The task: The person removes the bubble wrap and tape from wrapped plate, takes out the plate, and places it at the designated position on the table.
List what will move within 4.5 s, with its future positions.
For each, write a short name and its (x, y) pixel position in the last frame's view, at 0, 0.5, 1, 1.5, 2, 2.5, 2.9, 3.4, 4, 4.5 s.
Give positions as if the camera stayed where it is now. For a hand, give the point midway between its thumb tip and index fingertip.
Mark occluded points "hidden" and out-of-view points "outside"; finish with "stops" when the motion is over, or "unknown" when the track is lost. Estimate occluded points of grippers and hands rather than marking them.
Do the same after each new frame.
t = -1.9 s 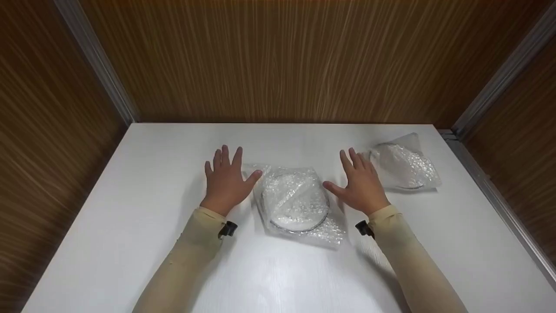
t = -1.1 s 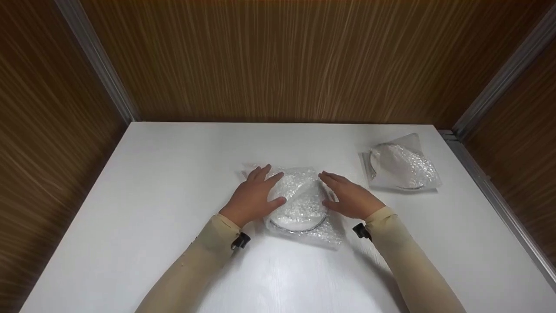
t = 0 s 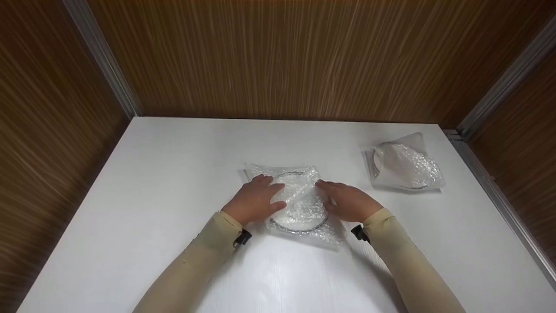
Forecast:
white patterned plate with dark rim: (297, 203) (296, 207) (296, 212) (294, 218) (291, 221) (291, 222) (290, 227) stops
clear bubble wrap sheet: (297, 205) (296, 209) (296, 215) (294, 220) (291, 224) (291, 225) (290, 229) stops
left hand: (289, 193) (289, 199) (289, 204) (287, 210) (284, 214) (282, 216) (279, 217) (287, 215) (309, 214) (314, 216)
right hand: (326, 190) (325, 196) (322, 205) (326, 213) (323, 216) (319, 214) stops

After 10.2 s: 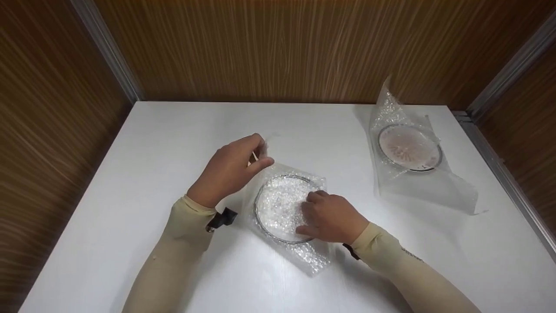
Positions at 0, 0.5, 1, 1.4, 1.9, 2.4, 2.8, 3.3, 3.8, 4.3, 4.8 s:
clear bubble wrap sheet: (287, 212) (283, 209) (277, 207) (276, 207) (276, 208) (276, 207) (277, 207) (279, 207) stops
strip of clear tape: (270, 137) (227, 134) (201, 149) (196, 158) (200, 163) (199, 155) (197, 147) (192, 157) (189, 162) stops
left hand: (272, 159) (235, 146) (213, 149) (210, 157) (211, 167) (212, 146) (271, 185) (274, 201) (276, 206) stops

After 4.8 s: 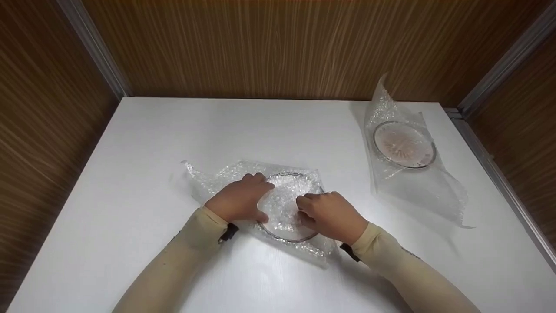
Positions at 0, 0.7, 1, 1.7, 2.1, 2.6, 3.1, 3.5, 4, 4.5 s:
white patterned plate with dark rim: (291, 207) (292, 207) (292, 206) (292, 207) (292, 208) (291, 208) (291, 207) (292, 207) (282, 206) (274, 204)
clear bubble wrap sheet: (279, 205) (280, 206) (281, 206) (287, 207) (287, 208) (288, 208) (290, 209) (290, 209) (282, 208) (274, 207)
strip of clear tape: (184, 163) (184, 163) (184, 163) (184, 163) (184, 163) (184, 163) (184, 163) (184, 163) (177, 154) (179, 140)
left hand: (275, 204) (275, 204) (273, 206) (276, 202) (275, 203) (273, 205) (275, 203) (274, 202) (262, 198) (256, 193)
right hand: (309, 212) (317, 201) (324, 198) (360, 195) (347, 201) (291, 209) (329, 195) (336, 191) (329, 196) (326, 205)

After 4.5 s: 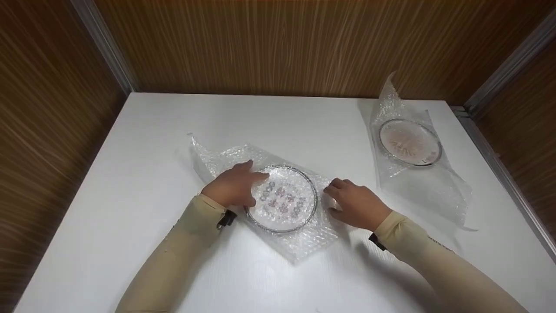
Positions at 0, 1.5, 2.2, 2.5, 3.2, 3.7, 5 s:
white patterned plate with dark rim: (281, 198) (277, 196) (273, 198) (271, 200) (269, 201) (269, 201) (282, 199)
clear bubble wrap sheet: (281, 202) (277, 200) (276, 205) (275, 207) (273, 209) (274, 209) (286, 208)
strip of clear tape: (190, 135) (207, 119) (236, 110) (249, 106) (262, 105) (255, 103) (255, 101)
left hand: (264, 187) (260, 178) (266, 175) (274, 182) (282, 195) (276, 181) (266, 198)
right hand: (332, 200) (332, 214) (329, 237) (323, 254) (301, 210) (299, 215) (308, 214)

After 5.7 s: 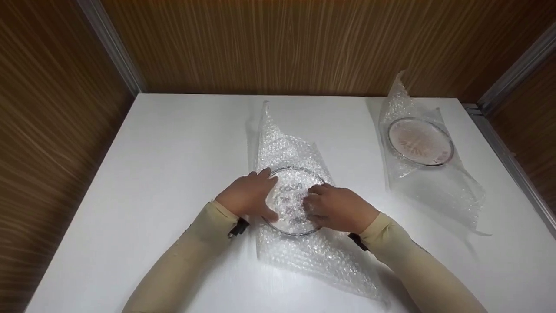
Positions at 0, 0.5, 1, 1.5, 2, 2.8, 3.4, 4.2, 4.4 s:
clear bubble wrap sheet: (301, 210) (299, 210) (300, 209) (300, 210) (300, 209) (301, 210) (300, 211) (307, 212) (314, 212)
right hand: (314, 212) (317, 212) (311, 213) (310, 214) (309, 215) (296, 205) (294, 201) (336, 178) (359, 172)

